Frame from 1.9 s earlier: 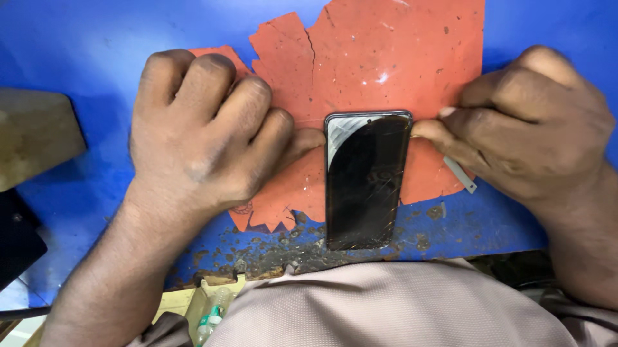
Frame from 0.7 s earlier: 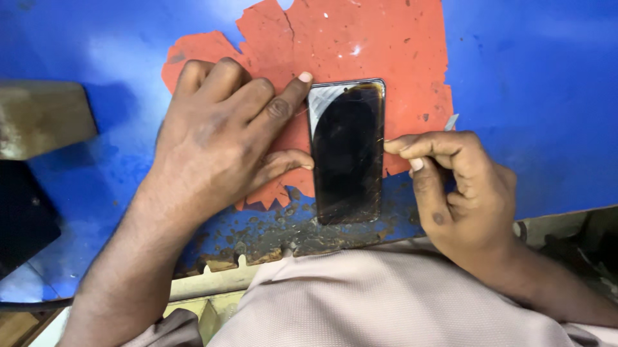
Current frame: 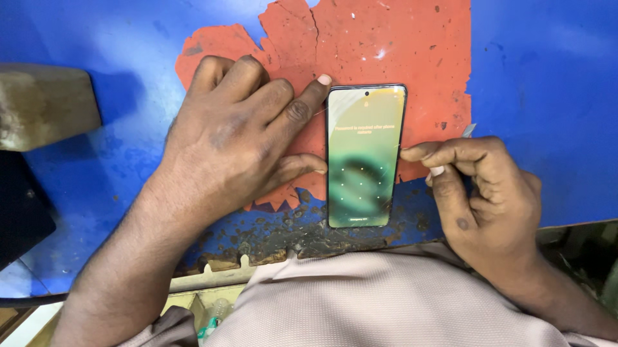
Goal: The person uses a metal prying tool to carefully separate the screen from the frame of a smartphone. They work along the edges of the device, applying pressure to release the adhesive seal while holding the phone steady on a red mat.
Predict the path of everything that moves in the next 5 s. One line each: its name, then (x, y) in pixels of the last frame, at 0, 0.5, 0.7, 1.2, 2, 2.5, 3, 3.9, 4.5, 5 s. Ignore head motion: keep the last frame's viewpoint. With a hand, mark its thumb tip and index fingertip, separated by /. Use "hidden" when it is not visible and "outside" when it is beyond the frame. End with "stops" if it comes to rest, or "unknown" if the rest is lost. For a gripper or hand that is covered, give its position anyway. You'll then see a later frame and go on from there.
black smartphone with cracked screen: (363, 157) (357, 152) (350, 149) (346, 136) (346, 133) (346, 133) (346, 133) (349, 141) (356, 146) (361, 128)
fine cutting wire: (401, 147) hidden hidden hidden (380, 66) hidden hidden hidden hidden hidden
left hand: (320, 179)/(325, 79) (315, 177)/(318, 78) (305, 177)/(300, 83) (306, 164)/(302, 77) (209, 122)/(258, 102) (266, 114)/(287, 67) (279, 102)/(288, 86) (286, 111)/(240, 118) (343, 136)/(297, 88) (381, 162)/(359, 80)
right hand: (439, 160)/(441, 155) (430, 155)/(426, 157) (428, 144)/(421, 146) (459, 101)/(461, 91) (440, 105)/(416, 70) (428, 94)/(413, 70) (428, 95)/(409, 66) (421, 106)/(400, 77) (420, 100)/(413, 83) (486, 105)/(487, 86)

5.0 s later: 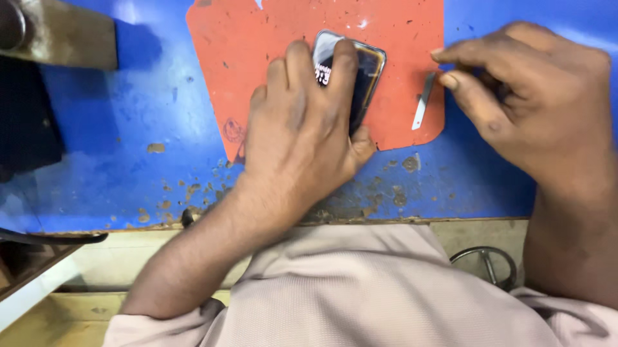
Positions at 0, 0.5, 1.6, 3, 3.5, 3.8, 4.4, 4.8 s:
black smartphone with cracked screen: (338, 94) (297, 66) (270, 91) stops
thin metal blade: (423, 100) (423, 100) (423, 100) (445, 104) (411, 137) (374, 138) (347, 148) (349, 145)
fine cutting wire: hidden (365, 127) hidden hidden hidden hidden (319, 154) (327, 152)
left hand: (357, 132)/(337, 45) (278, 104)/(349, 19) (332, 201)/(360, 190) (169, 240)/(162, 234) (319, 246)/(306, 233) (201, 242)/(213, 235) (289, 181)/(292, 163) (296, 192)/(301, 167)
right hand: (451, 77)/(450, 57) (394, 234)/(384, 223) (454, 162)/(440, 164) (457, 113)/(459, 107) (411, 131)/(443, 143) (387, 146)/(394, 133) (356, 158)/(365, 147) (362, 162)/(367, 151)

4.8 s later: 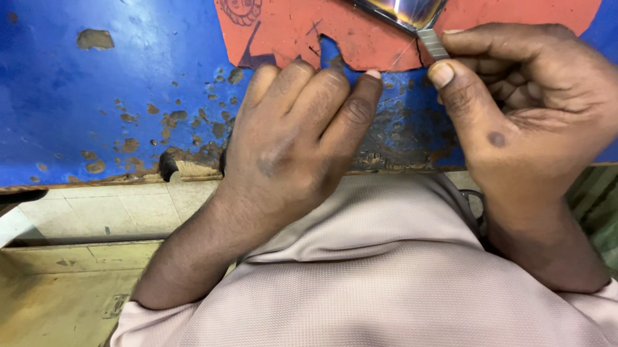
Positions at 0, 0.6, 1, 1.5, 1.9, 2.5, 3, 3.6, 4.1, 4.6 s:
black smartphone with cracked screen: (394, 12) (394, 12) (394, 12) (394, 12) (394, 12) (394, 12) outside outside stops
thin metal blade: (434, 45) (434, 43) (432, 45) (433, 43) (436, 39) (437, 36) (436, 38) (459, 19) (437, 36) (437, 37)
fine cutting wire: (398, 56) hidden hidden hidden hidden hidden hidden (266, 106) hidden hidden
left hand: (353, 117)/(370, 74) (356, 111)/(371, 69) (354, 115)/(371, 69) (352, 101)/(364, 56) (320, 60)/(334, 25) (225, 3)/outside outside (237, 37)/(223, 47) (341, 218)/(356, 186) (302, 117)/(286, 89)
right hand: (451, 72)/(462, 54) (445, 61)/(460, 50) (441, 70)/(456, 50) (443, 55)/(460, 28) (444, 58)/(462, 30) (443, 49)/(462, 22) (444, 50)/(466, 23) (472, 50)/(487, 21) (456, 60)/(462, 35) (452, 69)/(462, 37)

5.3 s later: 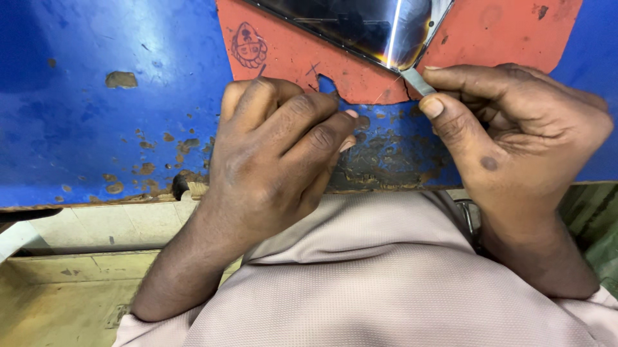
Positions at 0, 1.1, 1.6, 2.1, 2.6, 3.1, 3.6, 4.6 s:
thin metal blade: (418, 82) (405, 96) (454, 67) (419, 78) stops
left hand: (354, 140)/(353, 123) (349, 130)/(355, 107) (355, 131)/(352, 121) (372, 125)/(376, 103) (370, 122)/(374, 105) (367, 123)/(371, 106) (366, 122)/(373, 105) (228, 56)/(203, 46)
right hand: (428, 95)/(444, 71) (424, 98)/(439, 84) (464, 80)/(480, 60) (440, 98)/(452, 84) (441, 99)/(446, 82) (433, 81)/(444, 72) (435, 80)/(448, 63) (435, 81)/(452, 65)

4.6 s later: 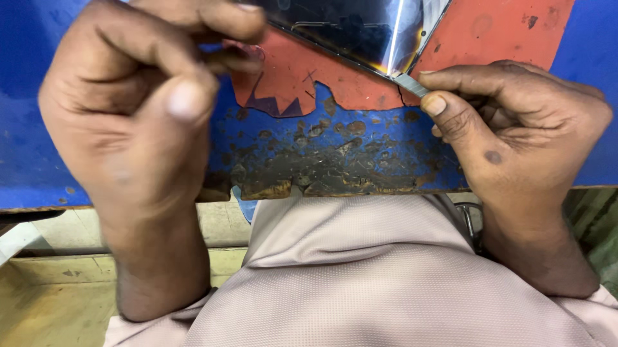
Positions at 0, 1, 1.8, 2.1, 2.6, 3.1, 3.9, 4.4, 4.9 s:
black smartphone with cracked screen: (346, 21) (341, 13) (339, 15) (340, 15) (340, 15) (339, 13) stops
thin metal blade: (410, 85) (410, 85) (429, 81) (410, 83) (408, 86) (417, 84) (410, 87) stops
left hand: (224, 67)/(201, 57) (198, 17)/(181, 15) outside/(194, 6) (196, 4)/(190, 14) (193, 11)/(191, 16) (196, 6)/(195, 11) (193, 28)/(176, 35) (196, 31)/(137, 55) (196, 34)/(139, 54)
right hand: (426, 88)/(442, 73) (422, 90)/(439, 70) (445, 99)/(451, 79) (430, 99)/(434, 86) (428, 100)/(434, 93) (442, 101)/(439, 83) (418, 93)/(433, 71) stops

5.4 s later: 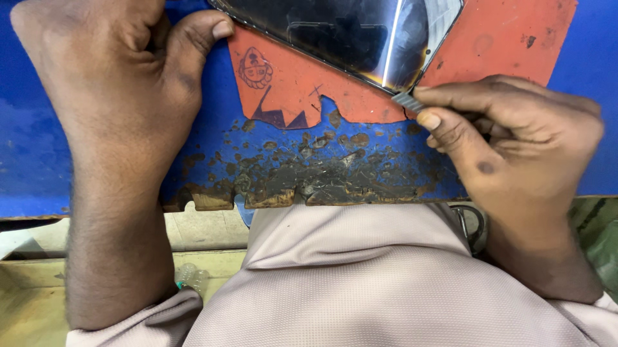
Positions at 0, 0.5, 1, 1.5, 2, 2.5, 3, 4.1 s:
black smartphone with cracked screen: (340, 27) (344, 37) (366, 60) (384, 71) (382, 67) (375, 61) (375, 59) (372, 57)
thin metal blade: (408, 102) (437, 99) (425, 94) (415, 96) (414, 97) (410, 97) (407, 95) (428, 100)
left hand: (204, 47)/(149, 65) (198, 43)/(178, 54) (176, 54)/(176, 58) (160, 60)/(165, 76) (159, 54)/(163, 66) (163, 51)/(163, 58) (162, 48)/(161, 55) (161, 47)/(161, 54)
right hand: (420, 104)/(432, 85) (462, 100)/(471, 95) (448, 114)/(450, 103) (440, 118)/(439, 108) (443, 121)/(440, 108) (447, 121)/(442, 106) (444, 127)/(432, 105) (444, 116)/(453, 105)

